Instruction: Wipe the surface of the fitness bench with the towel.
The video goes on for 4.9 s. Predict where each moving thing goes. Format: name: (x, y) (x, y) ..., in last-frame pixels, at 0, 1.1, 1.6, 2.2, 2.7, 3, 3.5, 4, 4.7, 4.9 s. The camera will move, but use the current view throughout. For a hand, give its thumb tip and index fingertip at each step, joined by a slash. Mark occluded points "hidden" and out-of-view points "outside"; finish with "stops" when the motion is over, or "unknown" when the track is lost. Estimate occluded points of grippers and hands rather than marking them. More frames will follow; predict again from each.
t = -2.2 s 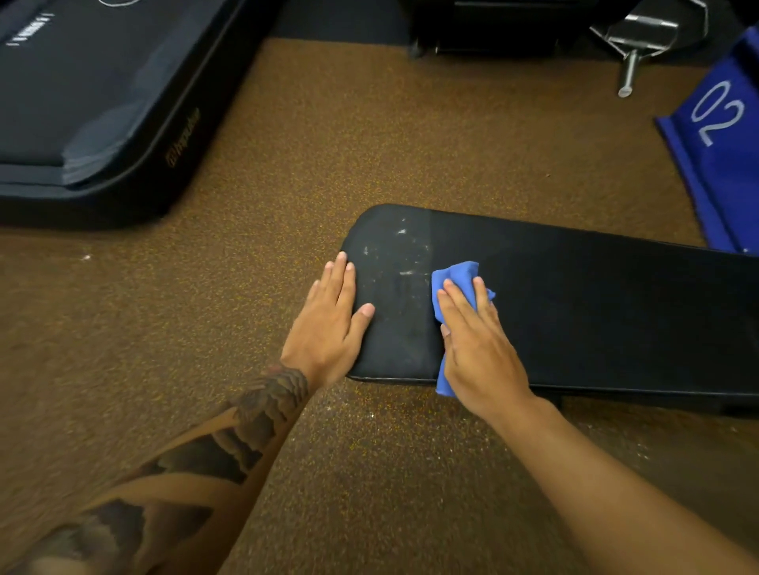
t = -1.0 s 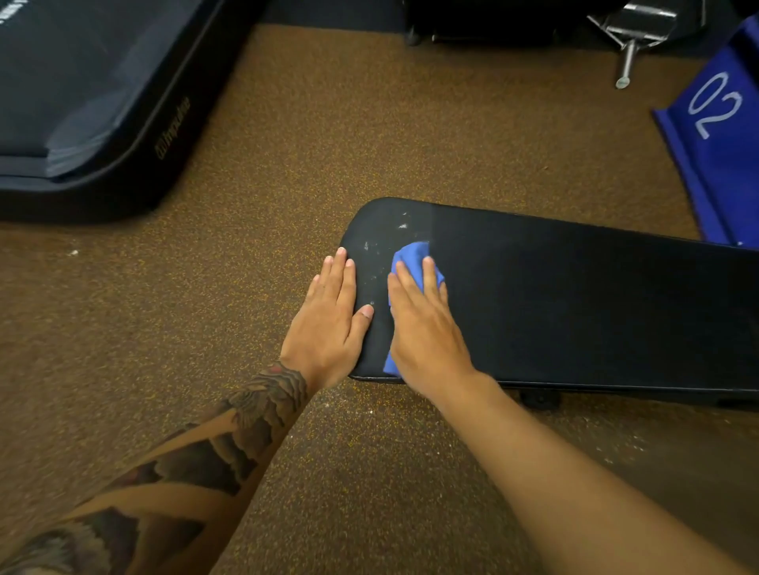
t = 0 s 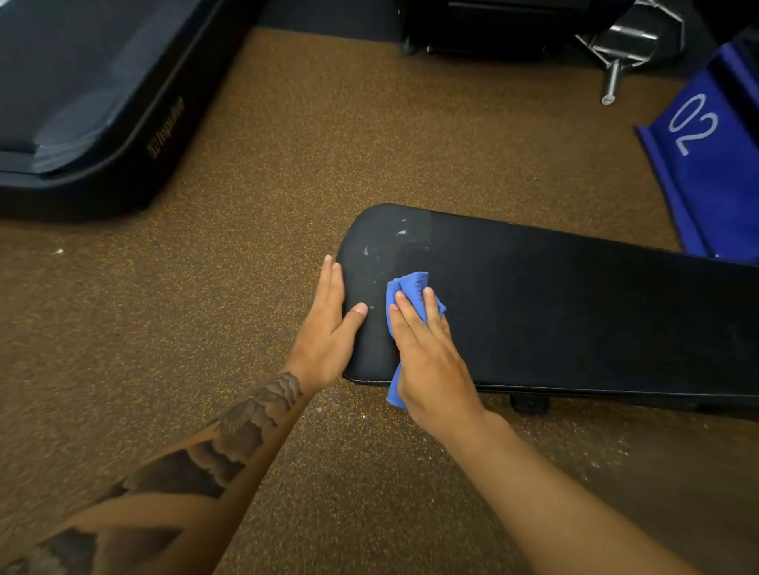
blue towel: (412, 318) (423, 248) (449, 215) (447, 249) (410, 289) (425, 221) (398, 262) (372, 258) (380, 285) (410, 353)
left hand: (362, 304)/(336, 262) (351, 296)/(353, 269) (354, 295)/(350, 266) (356, 293)/(341, 268) (351, 298)/(338, 271) (356, 292)/(340, 268) (355, 290)/(337, 267) (352, 295)/(336, 269) (340, 267)/(335, 270) (335, 265)/(343, 270)
right hand: (410, 366)/(397, 298) (415, 281)/(408, 238) (445, 238)/(441, 201) (435, 275)/(447, 217) (415, 333)/(394, 272) (413, 256)/(423, 200) (400, 301)/(386, 238) (383, 295)/(360, 246) (381, 324)/(366, 261) (403, 444)/(391, 349)

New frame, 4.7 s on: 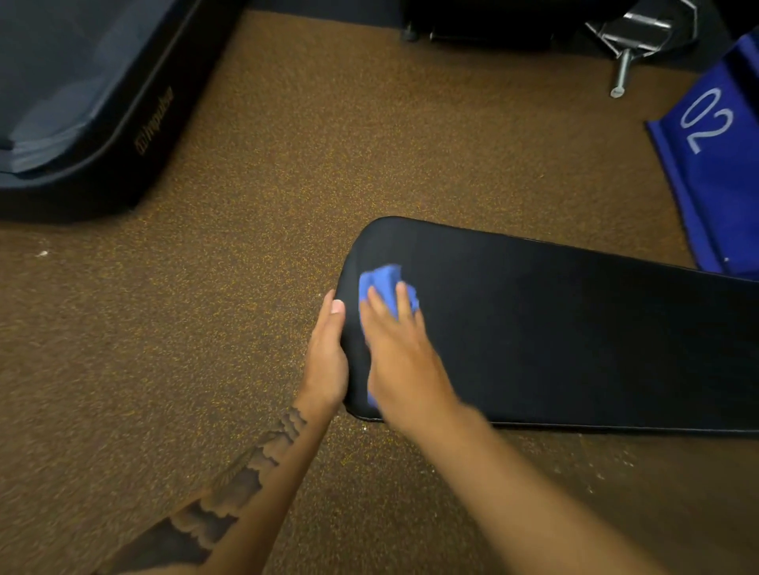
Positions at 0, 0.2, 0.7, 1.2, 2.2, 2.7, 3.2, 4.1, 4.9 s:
blue towel: (387, 313) (419, 387) (391, 345) (393, 300) (386, 376) (360, 339) (358, 258) (416, 217) (417, 276)
left hand: (343, 292)/(337, 289) (338, 292)/(346, 290) (330, 298)/(365, 292) (330, 298)/(368, 293) (307, 288)/(353, 288) (290, 293)/(350, 292) (298, 294)/(356, 288) (307, 291)/(345, 292) (309, 293)/(364, 288)
right hand: (388, 356)/(371, 286) (412, 487)/(399, 383) (382, 387)/(371, 339) (378, 331)/(375, 290) (379, 442)/(369, 377) (348, 389)/(338, 338) (348, 262)/(345, 215) (390, 229)/(390, 218) (413, 289)/(409, 250)

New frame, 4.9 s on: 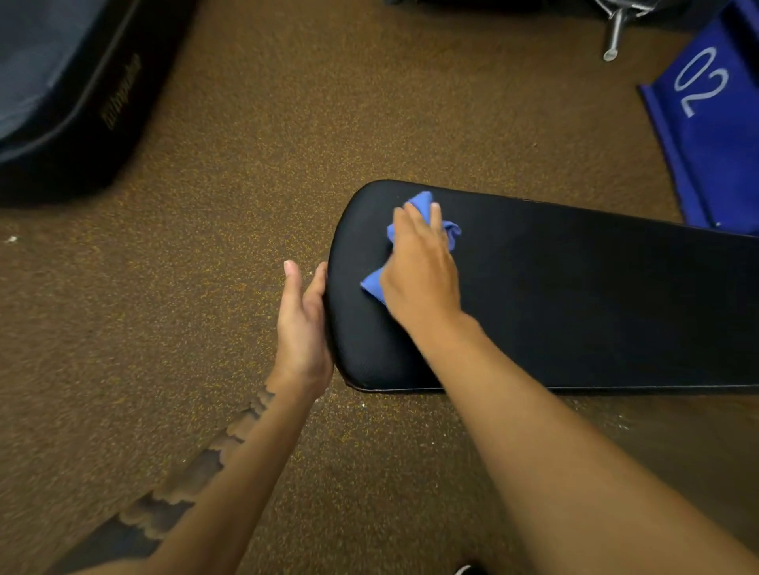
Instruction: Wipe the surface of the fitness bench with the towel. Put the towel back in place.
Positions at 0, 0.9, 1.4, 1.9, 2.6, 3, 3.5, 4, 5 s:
blue towel: (414, 241) (394, 189) (385, 351) (382, 302) (409, 330) (404, 328) (406, 325) (468, 309) hidden
left hand: (300, 261)/(358, 256) (297, 261)/(353, 255) (303, 259)/(358, 258) (307, 258)/(350, 256) (393, 342)/(428, 290) (387, 331)/(431, 289) (391, 331)/(428, 296) (423, 286)/(472, 273) unknown
right hand: (410, 255)/(405, 213) (379, 219)/(368, 199) (421, 394)/(353, 350) (381, 345)/(355, 300) (418, 384)/(431, 328) (415, 380)/(424, 322) (416, 364)/(426, 322) (491, 347)/(492, 296) unknown

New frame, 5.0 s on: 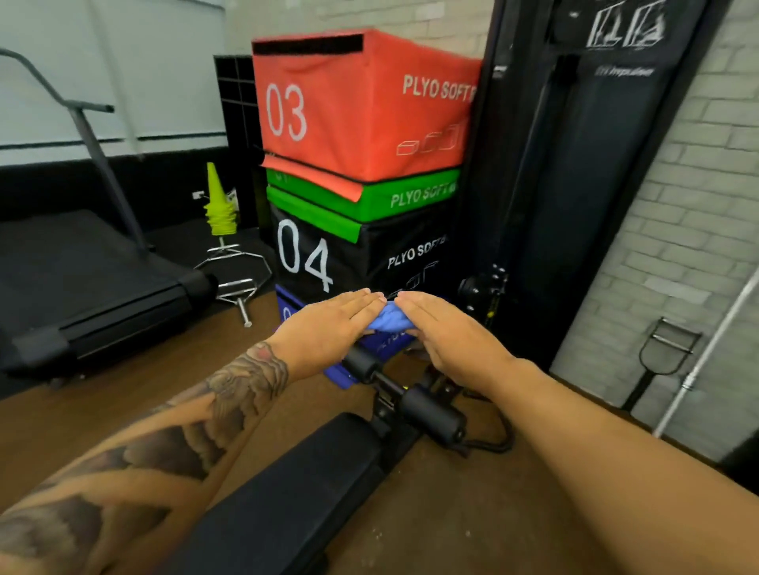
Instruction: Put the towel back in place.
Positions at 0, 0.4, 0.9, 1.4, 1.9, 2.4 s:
blue towel: (389, 318) (495, 283) (482, 309) (449, 375) (438, 404) (438, 402)
left hand: (343, 330)/(371, 300) (464, 287)/(474, 267) (447, 313)/(473, 291) (430, 372)/(442, 367) (432, 408)/(444, 393) (437, 398)/(446, 385)
right hand: (414, 327)/(404, 300) (523, 303)/(511, 264) (495, 323)/(494, 295) (456, 385)/(459, 366) (445, 418)/(445, 406) (445, 408)/(447, 400)

